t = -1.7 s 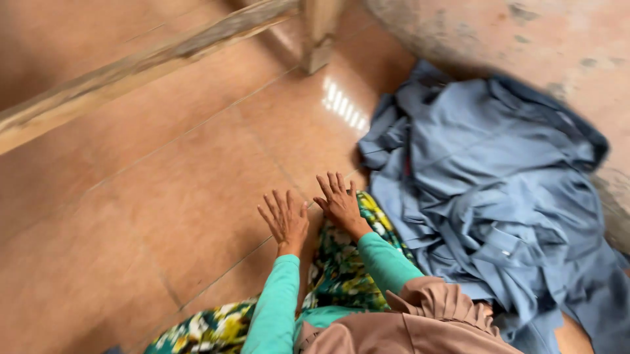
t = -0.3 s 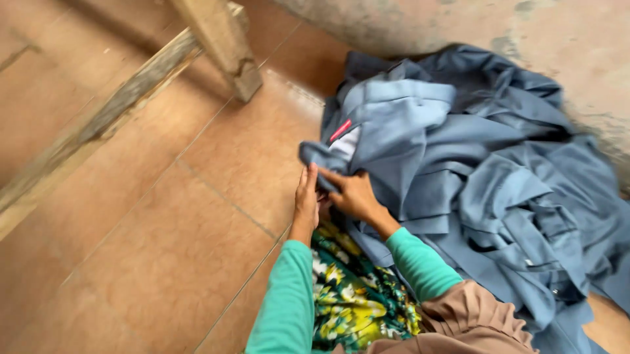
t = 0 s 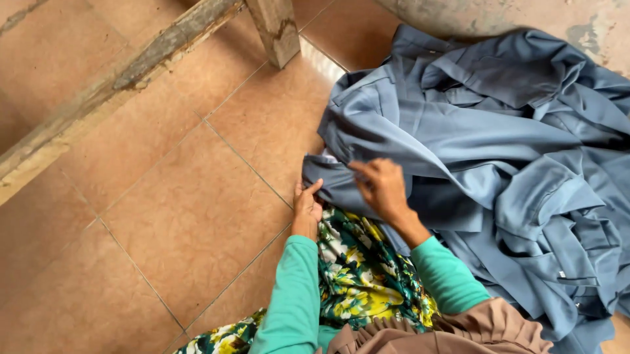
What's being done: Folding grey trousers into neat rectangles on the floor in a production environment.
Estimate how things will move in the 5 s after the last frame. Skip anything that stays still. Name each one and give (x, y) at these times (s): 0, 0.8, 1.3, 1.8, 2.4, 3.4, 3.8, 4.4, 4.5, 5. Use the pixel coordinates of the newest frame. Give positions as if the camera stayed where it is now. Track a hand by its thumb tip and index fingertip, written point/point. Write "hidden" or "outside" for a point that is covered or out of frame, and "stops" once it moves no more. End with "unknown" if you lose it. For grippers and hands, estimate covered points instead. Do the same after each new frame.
grey trousers: (448, 157) (423, 164) (401, 164) (331, 190) (247, 229) (195, 262) (192, 266) (190, 265) (185, 268) (184, 269)
left hand: (325, 177)/(303, 172) (272, 184)/(289, 179) (266, 166)/(268, 173) (178, 237)/(187, 242) outside outside/(125, 346) (189, 316)/(173, 319) (211, 289)/(211, 283) (199, 285)/(198, 279) (200, 299)/(197, 293)
right hand: (356, 181)/(351, 165) (318, 201)/(317, 199) (318, 202)/(311, 178) (291, 226)/(277, 216) (234, 285)/(217, 280) (265, 265)/(252, 260) (251, 268)/(246, 257) (302, 199)/(306, 179) (299, 190)/(302, 182) (307, 191)/(309, 187)

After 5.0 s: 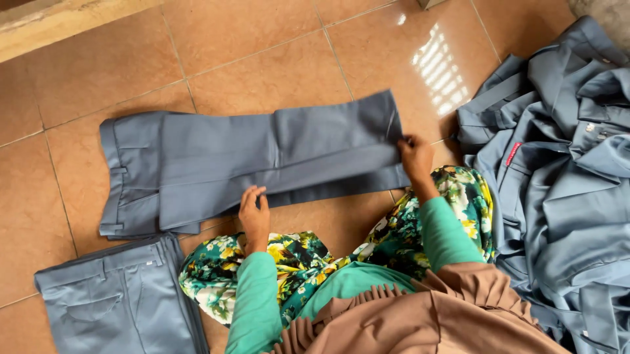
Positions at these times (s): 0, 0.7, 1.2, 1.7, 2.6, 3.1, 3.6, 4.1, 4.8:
grey trousers: (261, 159) (265, 161) (269, 162) (298, 158) (261, 161) (259, 159) (259, 159) (261, 159) (256, 161)
left hand: (262, 195)/(264, 187) (275, 210)/(274, 204) (276, 211)/(271, 196) (337, 181)/(330, 167) (274, 180)/(264, 172) (269, 185)/(266, 193) (277, 201)/(265, 201) (277, 162)/(274, 153) (271, 193)/(268, 180)
right hand: (401, 139)/(402, 136) (389, 155)/(407, 151) (399, 161)/(412, 148) (436, 135)/(432, 109) (365, 162)/(371, 144) (376, 169)/(384, 150) (378, 171)/(385, 153) (375, 172)/(385, 153) (374, 167)/(382, 165)

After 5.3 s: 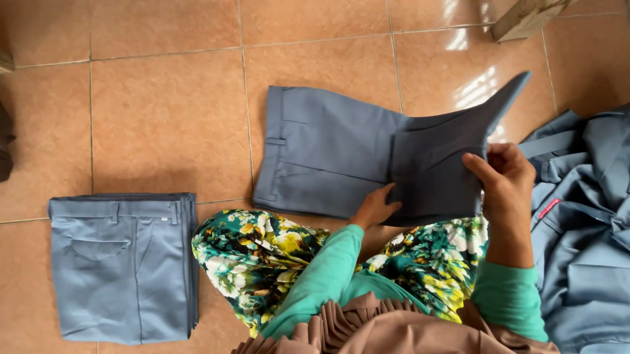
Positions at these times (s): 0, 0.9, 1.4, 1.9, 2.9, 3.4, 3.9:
grey trousers: (384, 159) (344, 158) (347, 163) (296, 182) (328, 156) (318, 180) (60, 257)
left hand: (396, 202)/(391, 182) (283, 191)/(273, 181) (311, 202)/(287, 196) (285, 209)/(279, 203) (330, 200)/(315, 199) (287, 209)/(271, 191) (78, 329)/(66, 332)
right hand: (464, 155)/(480, 153) (380, 208)/(389, 184) (372, 222)/(386, 188) (352, 225)/(343, 203) (358, 202)/(356, 202) (381, 151)/(382, 153) (129, 162)/(127, 142)

